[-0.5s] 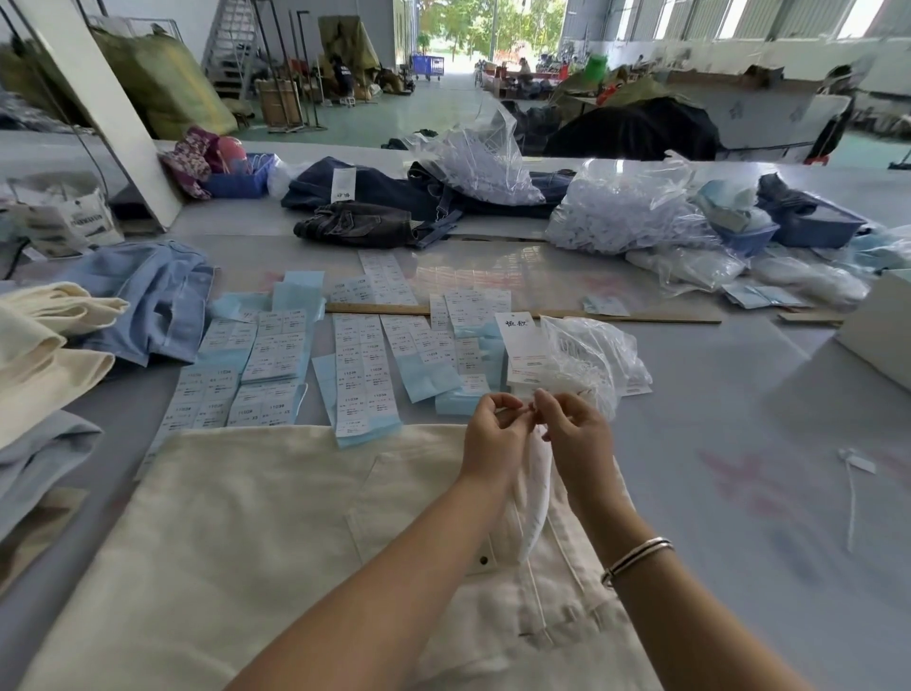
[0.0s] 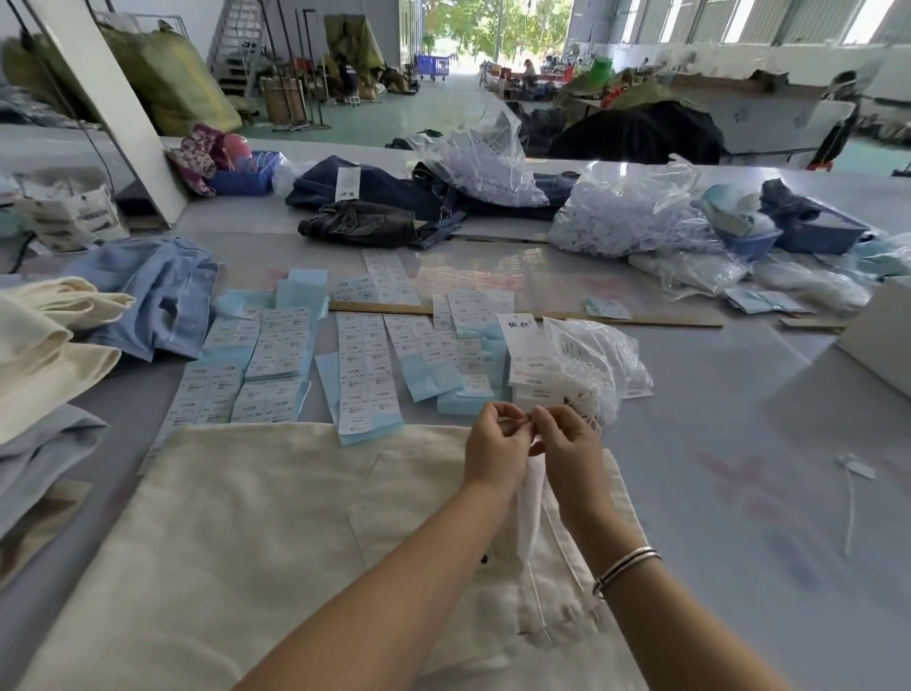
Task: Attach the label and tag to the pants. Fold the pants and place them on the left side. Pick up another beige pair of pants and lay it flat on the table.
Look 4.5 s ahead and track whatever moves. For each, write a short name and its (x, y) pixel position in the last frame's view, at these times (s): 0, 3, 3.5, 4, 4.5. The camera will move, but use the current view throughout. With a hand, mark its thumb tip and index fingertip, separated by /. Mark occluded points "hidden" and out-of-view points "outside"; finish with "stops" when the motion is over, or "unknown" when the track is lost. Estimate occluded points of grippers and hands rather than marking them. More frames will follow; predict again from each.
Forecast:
beige pants: (40, 335) hidden hidden hidden (385, 550)

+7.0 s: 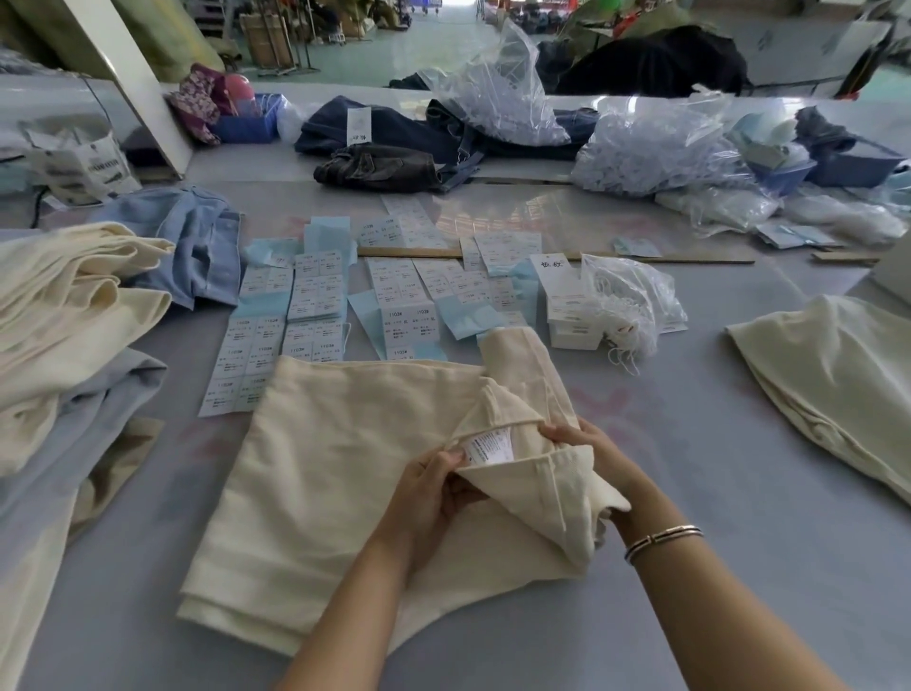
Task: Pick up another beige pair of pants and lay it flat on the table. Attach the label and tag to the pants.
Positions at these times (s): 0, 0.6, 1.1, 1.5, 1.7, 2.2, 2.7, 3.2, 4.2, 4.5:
beige pants: (377, 484) (438, 475) stops
white hang tag: (559, 285) (559, 285) (559, 285) (539, 288) (548, 288) (552, 292) (400, 358) (397, 433) stops
left hand: (460, 450)/(496, 451) (479, 432)/(477, 400) (481, 461)/(476, 424) (481, 451)/(476, 430) (482, 455)/(476, 428) (485, 461)/(477, 427) (383, 336)/(397, 343) (408, 378)/(406, 347) (407, 377)/(416, 371) (406, 379)/(416, 361)
right hand: (539, 428)/(525, 420) (714, 410)/(720, 385) (522, 308)/(512, 295) (554, 316)/(556, 313) (556, 315)/(554, 318) (549, 309)/(567, 323) (407, 409)/(405, 403) (427, 347)/(423, 337) (422, 337)/(422, 340) (422, 340)/(416, 340)

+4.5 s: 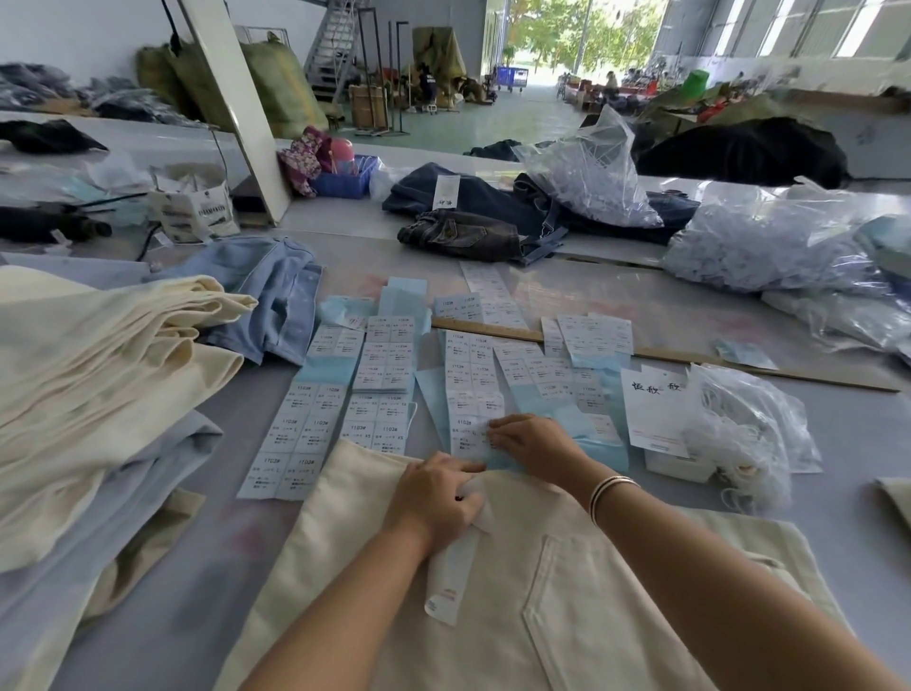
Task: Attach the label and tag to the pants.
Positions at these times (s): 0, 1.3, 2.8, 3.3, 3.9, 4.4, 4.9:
white hang tag: (454, 556) (454, 559) (570, 561) (593, 578) (600, 586) stops
small white sticker label: (484, 442) (475, 444) (570, 558) (594, 586) stops
blue-backed label sheet: (474, 392) (470, 391) (490, 401) stops
left hand: (476, 492)/(486, 464) (475, 492)/(485, 473) (522, 499)/(554, 497) (583, 547)/(587, 531) (570, 553)/(570, 537) stops
right hand: (493, 436)/(484, 432) (477, 454)/(467, 445) (572, 528)/(572, 515) (588, 564)/(620, 490) (713, 432)/(711, 422) (738, 407)/(733, 425) (759, 381)/(753, 362)

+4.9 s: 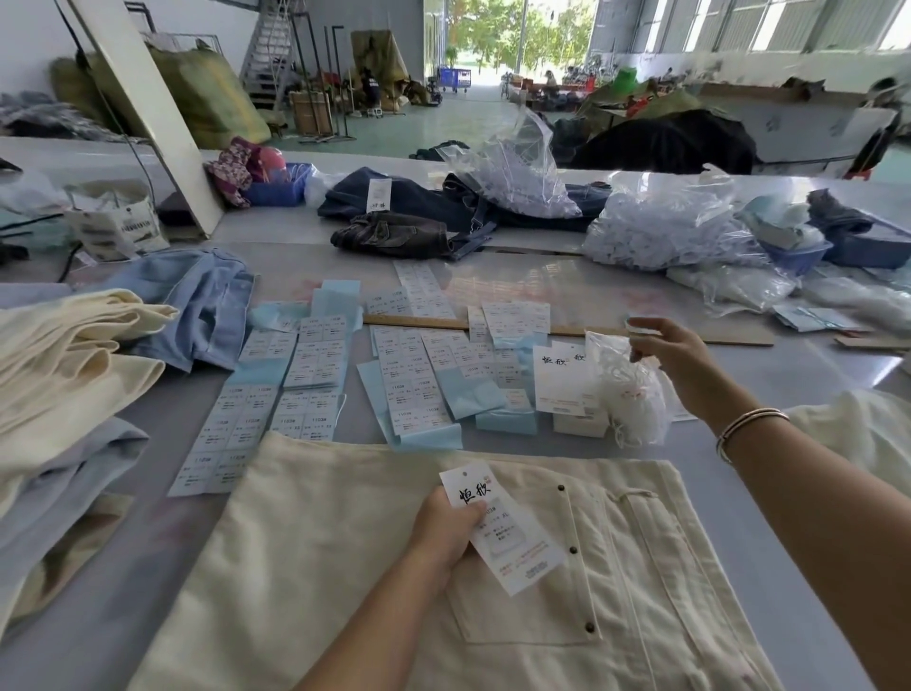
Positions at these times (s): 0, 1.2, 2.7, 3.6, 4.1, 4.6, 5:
white hang tag: (501, 527) (504, 528) (507, 520) (504, 587) (458, 602) (470, 594) (480, 595)
small white sticker label: (501, 533) (504, 532) hidden (504, 587) (456, 594) (466, 591) (480, 595)
white string tag fastener: (632, 342) (641, 291) (526, 483) (529, 504) (497, 504) (506, 505) (506, 500)
left hand: (480, 506)/(482, 493) (479, 507)/(485, 494) (525, 467)/(549, 476) (500, 548)/(513, 548) (481, 504)/(492, 522) (492, 504)/(486, 512) (499, 515)/(496, 487)
right hand: (631, 343)/(626, 326) (665, 275)/(640, 257) (549, 491)/(530, 497) (530, 509)/(516, 501) (497, 523)/(479, 514) (503, 522)/(492, 529) (506, 522)/(490, 526)

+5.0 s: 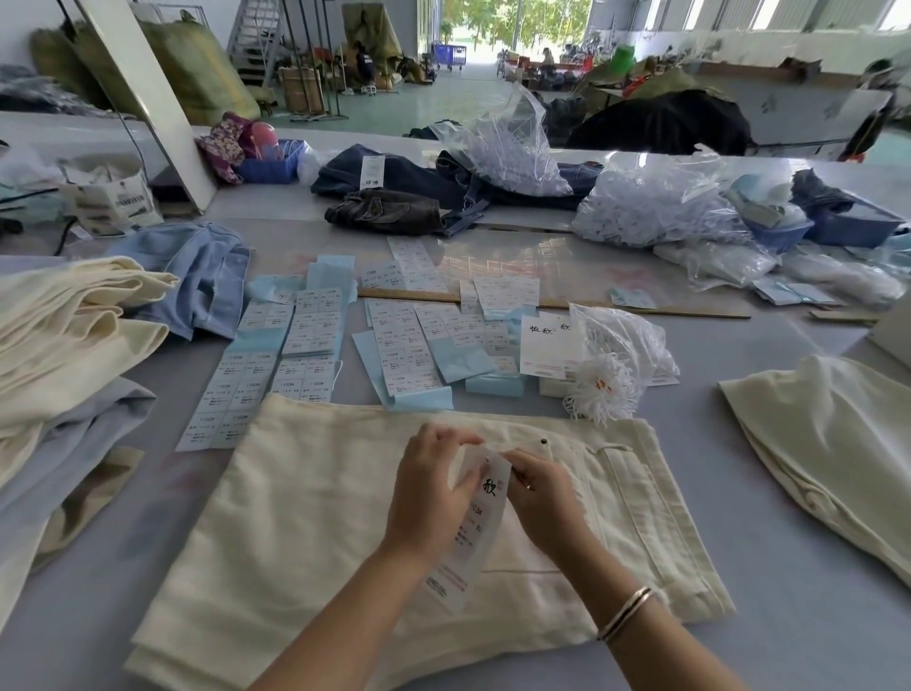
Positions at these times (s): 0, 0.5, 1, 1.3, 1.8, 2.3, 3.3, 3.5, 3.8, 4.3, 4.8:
white hang tag: (467, 530) (472, 507) (569, 508) (574, 506) (573, 508) (569, 511) (592, 493) (601, 503) (593, 498) stops
small white sticker label: (467, 530) (470, 509) (558, 506) (568, 505) (566, 506) (566, 509) (591, 497) (601, 501) (594, 497) stops
white string tag fastener: (491, 447) (502, 430) (620, 437) (617, 443) (613, 437) (605, 434) (638, 409) (653, 408) (649, 407) (643, 404) (639, 403)
left hand: (484, 460)/(482, 435) (493, 428)/(491, 432) (623, 436)/(623, 436) (605, 435)/(604, 432) (606, 431)/(603, 440) (599, 434)/(606, 432) (634, 403)/(635, 413) (637, 401)/(642, 405) (642, 410)/(640, 398) (634, 406)/(629, 397) (633, 405)/(627, 398)
right hand: (491, 468)/(477, 471) (566, 463)/(557, 437) (623, 440)/(611, 437) (629, 446)/(622, 451) (615, 444)/(619, 466) (608, 436)/(603, 442) (668, 429)/(652, 405) (666, 414)/(657, 398) (656, 403)/(650, 404) (648, 397)/(635, 397) (643, 399)/(630, 395)

